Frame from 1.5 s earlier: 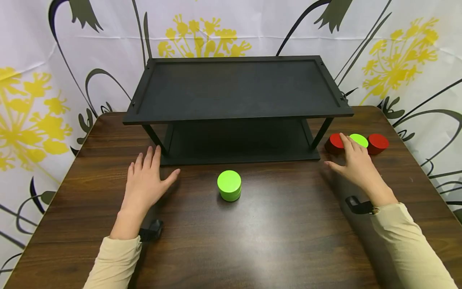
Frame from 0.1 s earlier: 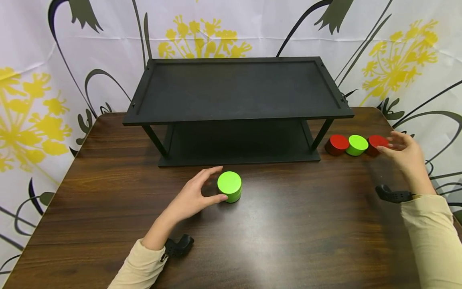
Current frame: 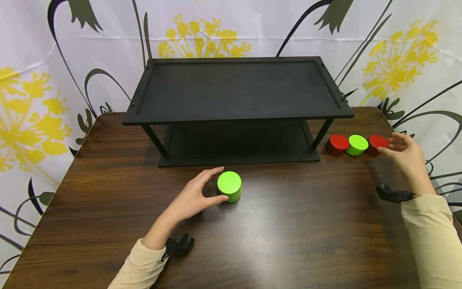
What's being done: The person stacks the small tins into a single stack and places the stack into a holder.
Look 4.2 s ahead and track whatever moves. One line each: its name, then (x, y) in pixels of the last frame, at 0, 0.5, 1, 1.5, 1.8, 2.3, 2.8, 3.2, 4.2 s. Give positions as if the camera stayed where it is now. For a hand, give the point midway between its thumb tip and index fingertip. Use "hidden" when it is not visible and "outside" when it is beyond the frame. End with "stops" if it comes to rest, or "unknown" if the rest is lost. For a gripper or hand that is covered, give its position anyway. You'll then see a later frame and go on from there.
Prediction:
red round tin: (378, 144) (378, 144) (377, 144) (378, 144) (381, 144) (387, 134) (390, 123) (395, 115) (361, 103)
right hand: (369, 140) (370, 144) (370, 143) (370, 145) (373, 144) (376, 134) (383, 124) (388, 115) (354, 105)

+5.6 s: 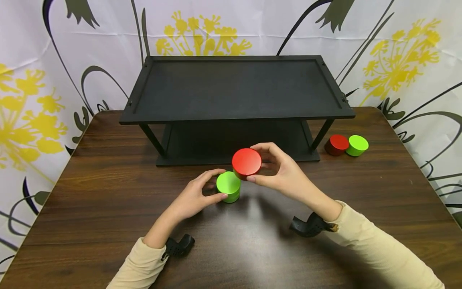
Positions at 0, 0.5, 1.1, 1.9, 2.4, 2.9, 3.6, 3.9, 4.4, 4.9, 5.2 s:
red round tin: (246, 163) (235, 174) (230, 178) stops
right hand: (240, 164) (229, 174) (225, 178) (223, 177) (224, 177) (230, 171) (248, 158) (260, 152) (287, 143) (315, 137) (329, 133)

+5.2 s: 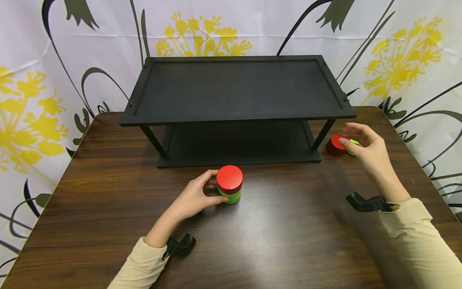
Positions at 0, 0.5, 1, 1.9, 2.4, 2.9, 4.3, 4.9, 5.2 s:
green round tin: (354, 147) (354, 147) (354, 147) (354, 147) (358, 144) (357, 145) (371, 134) (377, 118) (375, 112)
right hand: (330, 133) (347, 131) (357, 135) (350, 141) (351, 142) (350, 143) (364, 134) (371, 117) (369, 112)

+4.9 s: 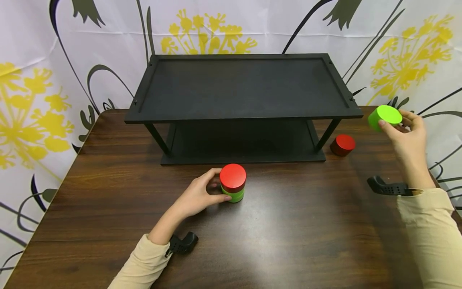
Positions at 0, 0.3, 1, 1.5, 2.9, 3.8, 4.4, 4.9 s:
green round tin: (385, 118) (385, 112) (386, 103) (368, 106) (291, 143) (257, 162) (245, 167) (236, 171)
right hand: (377, 117) (376, 112) (377, 103) (360, 107) (283, 143) (250, 161) (239, 166) (230, 169)

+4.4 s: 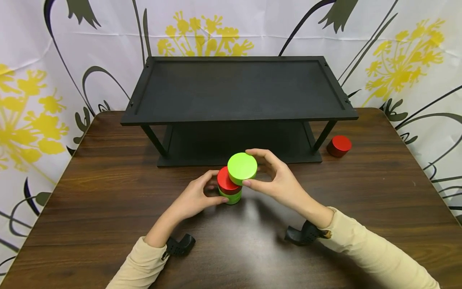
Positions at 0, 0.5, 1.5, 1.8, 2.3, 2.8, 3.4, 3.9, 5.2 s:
green round tin: (242, 169) (233, 173) stops
right hand: (236, 167) (227, 171) unknown

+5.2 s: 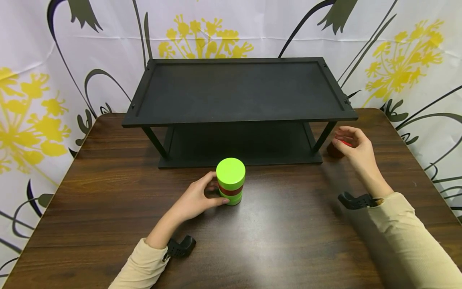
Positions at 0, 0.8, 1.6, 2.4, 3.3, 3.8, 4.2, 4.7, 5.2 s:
red round tin: (338, 147) (338, 147) (339, 146) (340, 146) (349, 137) (361, 125) (369, 116) (378, 108) (381, 102)
right hand: (323, 134) (336, 140) (332, 143) (331, 144) (339, 135) (351, 124) (360, 115) (370, 106) (373, 100)

